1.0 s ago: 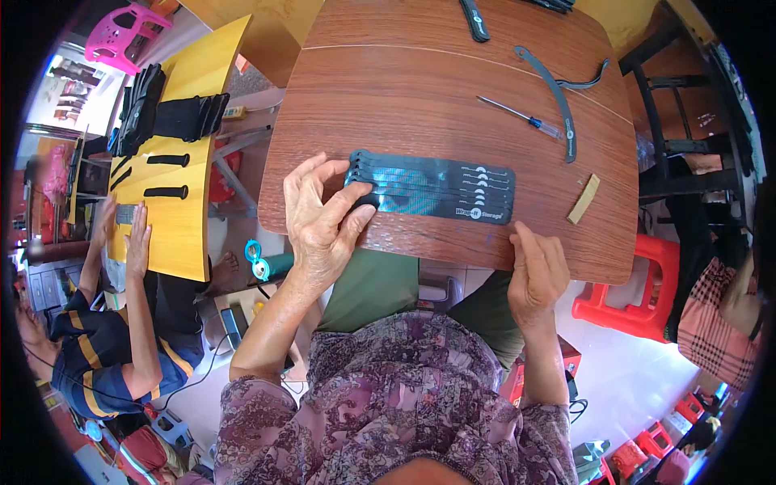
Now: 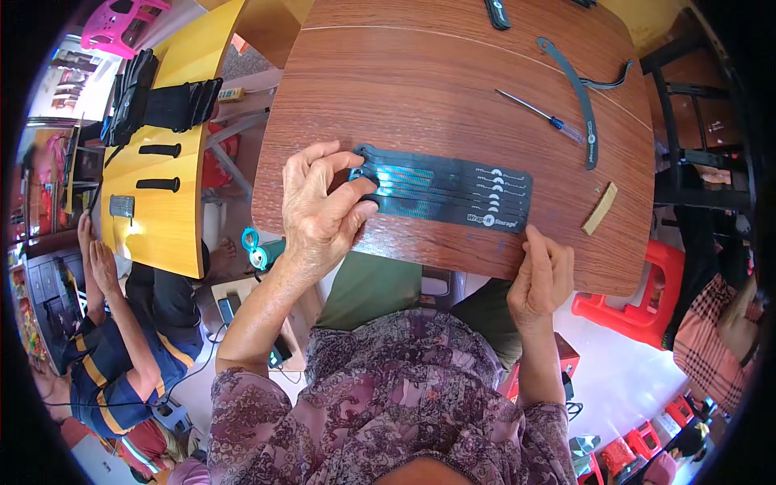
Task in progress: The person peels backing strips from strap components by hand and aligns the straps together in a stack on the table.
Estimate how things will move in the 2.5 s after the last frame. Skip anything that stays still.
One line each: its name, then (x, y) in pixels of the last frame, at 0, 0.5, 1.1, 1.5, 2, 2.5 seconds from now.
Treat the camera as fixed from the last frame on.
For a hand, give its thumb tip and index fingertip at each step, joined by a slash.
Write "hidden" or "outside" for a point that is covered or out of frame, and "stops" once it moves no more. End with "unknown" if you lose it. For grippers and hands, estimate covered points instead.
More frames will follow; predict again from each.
stack of black straps with white logos: (441, 189) (444, 189) (445, 189) (445, 188) (459, 190) (463, 190)
left hand: (370, 209)/(368, 186) (371, 209)/(369, 185) (376, 208)/(371, 185) (376, 208)/(371, 187) (388, 210)/(377, 191) (390, 212)/(383, 190)
right hand: (530, 252)/(534, 228) (529, 255)/(534, 226) (535, 247)/(534, 226) (535, 249)/(534, 226) (537, 254)/(541, 233) (603, 148)/(608, 160)

